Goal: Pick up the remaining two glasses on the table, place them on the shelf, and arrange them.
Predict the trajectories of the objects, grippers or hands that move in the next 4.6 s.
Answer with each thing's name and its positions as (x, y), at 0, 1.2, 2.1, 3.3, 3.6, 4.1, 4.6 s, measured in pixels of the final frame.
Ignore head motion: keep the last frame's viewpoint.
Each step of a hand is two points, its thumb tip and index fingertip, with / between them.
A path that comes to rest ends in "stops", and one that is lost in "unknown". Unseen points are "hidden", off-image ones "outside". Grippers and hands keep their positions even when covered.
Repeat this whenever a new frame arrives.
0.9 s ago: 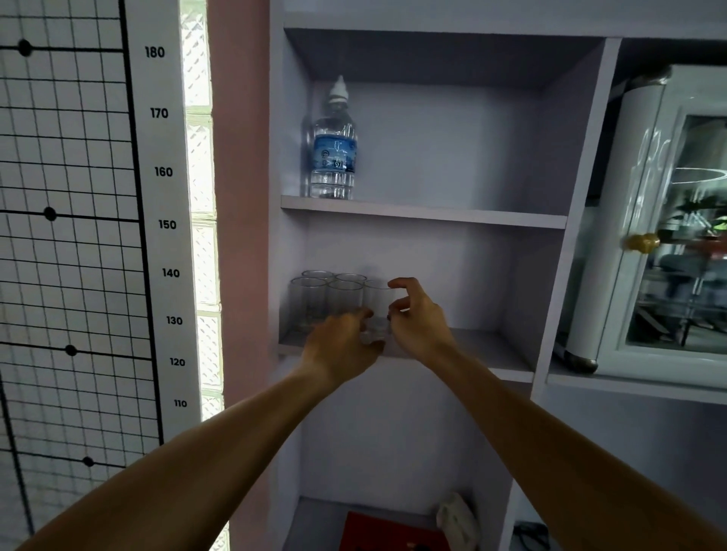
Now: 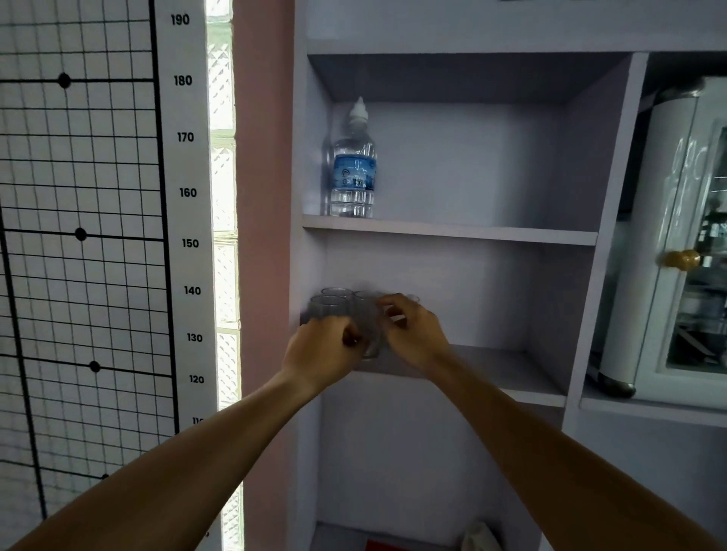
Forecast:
clear drinking glass: (365, 326) (441, 327) (439, 318) stops
clear drinking glass: (321, 314) (321, 314) (363, 324) (474, 347) (478, 339) (473, 325) hidden
left hand: (360, 341)/(346, 350) (441, 345)/(434, 330) (365, 340)/(354, 353) (470, 359)/(453, 344) (468, 347)/(462, 342) (475, 352)/(468, 334) (406, 337)/(395, 297)
right hand: (385, 315)/(377, 304) (452, 327)/(453, 307) (379, 312)/(370, 296) (477, 325)/(478, 323) (483, 332)/(490, 311) (477, 333)/(485, 314) (431, 339)/(435, 297)

